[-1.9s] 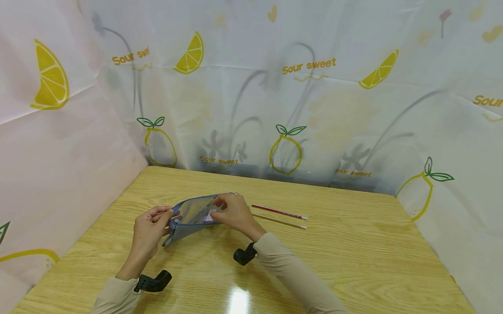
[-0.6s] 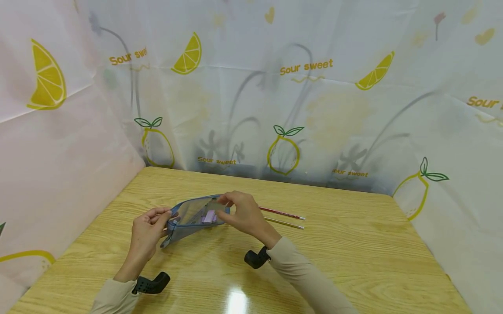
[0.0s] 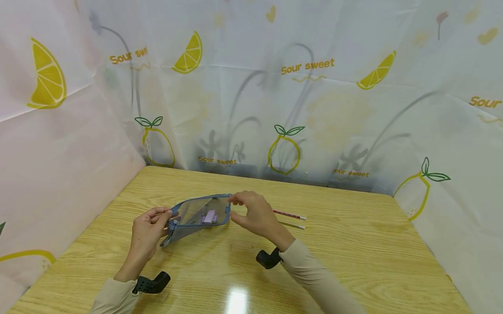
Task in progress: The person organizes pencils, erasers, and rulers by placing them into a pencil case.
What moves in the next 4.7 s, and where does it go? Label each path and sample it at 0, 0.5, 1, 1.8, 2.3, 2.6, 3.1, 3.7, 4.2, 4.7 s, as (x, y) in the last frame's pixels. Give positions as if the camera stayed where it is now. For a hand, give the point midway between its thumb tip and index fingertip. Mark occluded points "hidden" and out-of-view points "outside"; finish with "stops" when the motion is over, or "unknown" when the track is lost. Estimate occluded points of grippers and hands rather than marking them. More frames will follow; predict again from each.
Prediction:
yellow pencil: (284, 223) (284, 223) (284, 223) (284, 223) (284, 223) (284, 223) (284, 223) (284, 223) (284, 223) (267, 218)
right hand: (224, 208) (236, 206) (250, 203) (265, 204) (269, 207) (271, 210) (270, 214) (271, 219) (272, 221) (270, 224)

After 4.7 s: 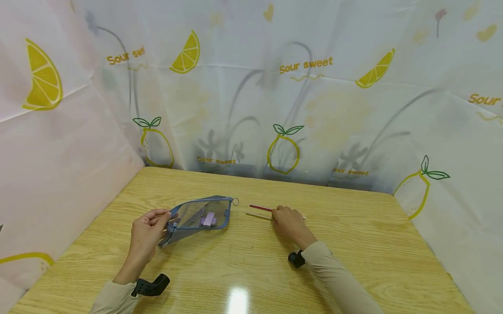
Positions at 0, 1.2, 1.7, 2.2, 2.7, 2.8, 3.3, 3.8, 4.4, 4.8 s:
yellow pencil: (266, 218) (268, 217) (268, 216) (267, 212) (267, 212) (267, 212) (268, 212) (268, 211) (264, 209) (263, 208)
right hand: (270, 224) (271, 221) (272, 220) (274, 220) (274, 219) (274, 219) (273, 217) (272, 215) (268, 213) (268, 212)

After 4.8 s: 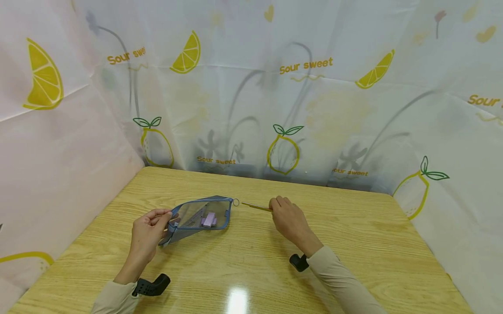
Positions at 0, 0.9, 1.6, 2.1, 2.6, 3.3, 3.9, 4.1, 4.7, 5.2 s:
yellow pencil: (264, 208) (260, 205) (258, 205) (253, 204) (247, 205) (240, 207) (233, 210) (231, 210) (222, 215) (218, 217)
right hand: (268, 212) (264, 209) (260, 208) (255, 207) (248, 208) (239, 210) (232, 211) (230, 212) (220, 216) (216, 217)

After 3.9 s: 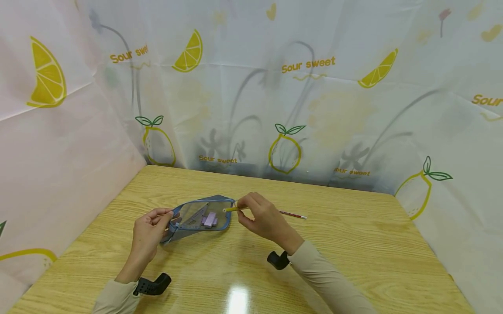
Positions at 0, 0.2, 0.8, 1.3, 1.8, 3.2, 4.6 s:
yellow pencil: (234, 209) (233, 209) (223, 214) (219, 216) (211, 223) (195, 228) (189, 224)
right hand: (234, 210) (231, 211) (222, 215) (217, 216) (211, 218) (198, 222) (197, 218)

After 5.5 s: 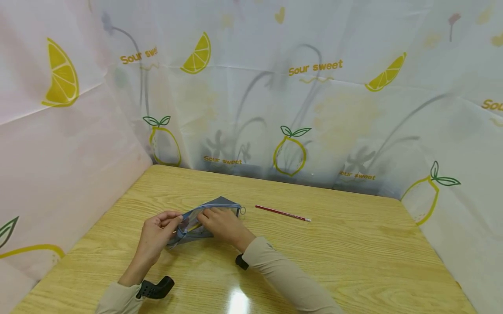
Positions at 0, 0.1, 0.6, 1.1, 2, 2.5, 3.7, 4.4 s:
yellow pencil: (194, 227) (194, 227) (194, 229) (194, 228) (199, 226) (207, 221) stops
right hand: (198, 220) (198, 221) (196, 223) (197, 222) (201, 221) (210, 221) (231, 212) (247, 203)

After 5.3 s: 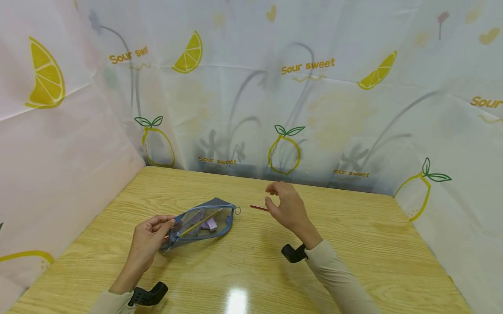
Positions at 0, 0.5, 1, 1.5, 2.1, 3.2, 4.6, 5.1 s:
red pencil: (262, 208) (262, 208) (262, 208) (262, 208) (262, 208) (262, 208) (273, 212) (275, 211)
right hand: (262, 195) (267, 198) (270, 201) (272, 204) (274, 207) (275, 212) (278, 216) (278, 215)

